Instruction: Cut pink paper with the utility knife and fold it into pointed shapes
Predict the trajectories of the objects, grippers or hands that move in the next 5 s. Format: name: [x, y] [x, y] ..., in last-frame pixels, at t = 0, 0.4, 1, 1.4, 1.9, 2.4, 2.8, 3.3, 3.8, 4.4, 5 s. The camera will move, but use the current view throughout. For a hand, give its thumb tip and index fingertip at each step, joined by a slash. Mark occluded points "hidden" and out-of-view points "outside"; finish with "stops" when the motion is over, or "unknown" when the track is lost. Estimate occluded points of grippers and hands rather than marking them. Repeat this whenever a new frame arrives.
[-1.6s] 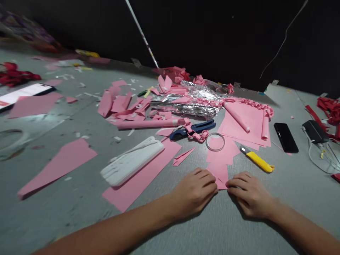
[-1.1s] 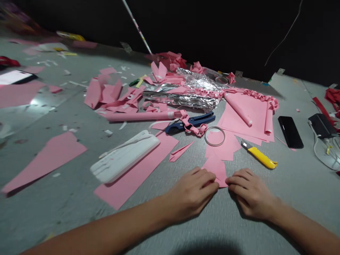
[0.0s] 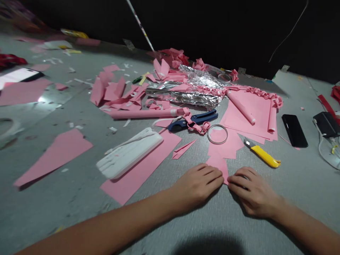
left hand: [219, 182]/[223, 181] [218, 187]/[223, 183] [213, 190]/[222, 182] [213, 190]/[221, 182] stops
right hand: [236, 190]/[225, 188] [234, 190]/[224, 188] [236, 191]/[224, 188] [236, 190]/[223, 188] [236, 190]/[223, 187] [236, 190]/[224, 187] [236, 189]/[224, 186] [236, 189]/[224, 186] [235, 190]/[224, 186] [235, 189]/[223, 186] [229, 191]/[221, 185]

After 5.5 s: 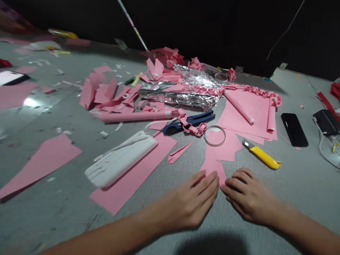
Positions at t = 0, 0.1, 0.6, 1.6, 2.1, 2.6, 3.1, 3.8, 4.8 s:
small folded pink paper: [214, 170] [211, 175] [210, 174] [211, 174] [211, 174] [213, 174] [226, 174] [225, 180] [224, 175]
left hand: [212, 202]/[220, 191] [212, 217]/[221, 203] [216, 211]/[220, 200] [208, 204]/[215, 194] [190, 206]/[209, 193] [193, 204]/[205, 191] [220, 201]/[225, 190] [213, 202]/[219, 199] [214, 194]/[220, 193]
right hand: [227, 196]/[220, 190] [227, 197]/[220, 190] [228, 196]/[220, 192] [228, 196]/[220, 190] [228, 196]/[220, 191] [228, 194]/[220, 190] [231, 200]/[226, 201] [226, 204]/[224, 200] [227, 195]/[222, 197]

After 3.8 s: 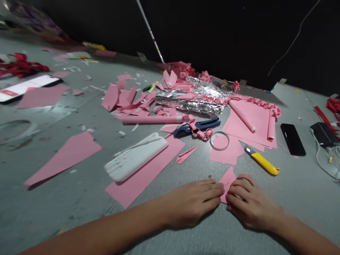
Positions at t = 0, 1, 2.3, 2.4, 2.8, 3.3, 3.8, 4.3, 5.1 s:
small folded pink paper: [227, 183] [227, 178] [225, 200] [226, 199] [230, 199] [218, 205] [217, 207] stops
left hand: [215, 202]/[221, 201] [217, 194]/[222, 194] [218, 198]/[221, 189] [219, 199]/[221, 189] [223, 213]/[221, 203] [217, 189]/[217, 185] [216, 190]/[211, 190] [216, 190]/[216, 186] [213, 190]/[220, 183]
right hand: [227, 205]/[225, 202] [229, 197]/[223, 199] [230, 202]/[221, 198] [231, 199]/[220, 193] [239, 193]/[228, 190] [229, 203]/[222, 198] [228, 204]/[220, 199] [230, 205]/[220, 199] [234, 207]/[220, 199]

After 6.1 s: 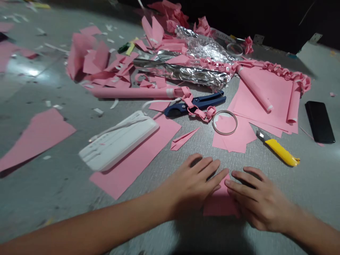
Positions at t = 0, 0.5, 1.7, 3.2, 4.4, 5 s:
left hand: [218, 178]/[226, 171] [222, 180]/[227, 170] [221, 182]/[227, 170] [220, 183]/[213, 183] [216, 198]/[224, 195] [216, 200]/[228, 193]
right hand: [242, 201]/[226, 192] [241, 200]/[226, 192] [239, 199]/[228, 194] [236, 198]/[225, 189] [238, 201]/[224, 189] [240, 199]/[224, 187]

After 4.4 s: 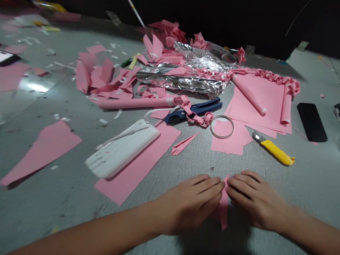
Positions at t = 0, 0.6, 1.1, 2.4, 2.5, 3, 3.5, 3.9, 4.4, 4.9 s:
left hand: [216, 199]/[224, 196] [216, 202]/[228, 194] [216, 202]/[228, 195] [214, 203]/[227, 189] [213, 204]/[228, 190] [211, 204]/[227, 189] [216, 203]/[226, 191] [212, 200]/[220, 200] [212, 205]/[217, 202] [211, 208]/[211, 204]

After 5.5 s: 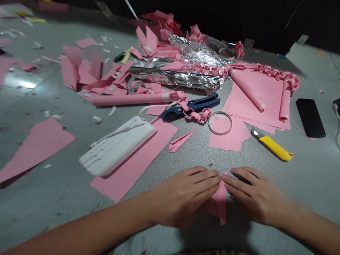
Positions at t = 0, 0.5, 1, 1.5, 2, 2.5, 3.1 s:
small folded pink paper: [219, 200] [218, 200] [218, 201] [218, 200] [217, 199] [223, 195] [228, 188]
left hand: [208, 197]/[222, 189] [208, 187]/[221, 185] [209, 188]/[221, 183] [209, 192]/[214, 192] [197, 212]/[203, 208] [210, 200]/[218, 195] [217, 189]/[225, 184]
right hand: [239, 195]/[223, 187] [240, 192]/[223, 187] [240, 193]/[224, 186] [241, 192]/[223, 187] [236, 192]/[223, 187] [235, 188]/[226, 182] [239, 181]/[228, 176]

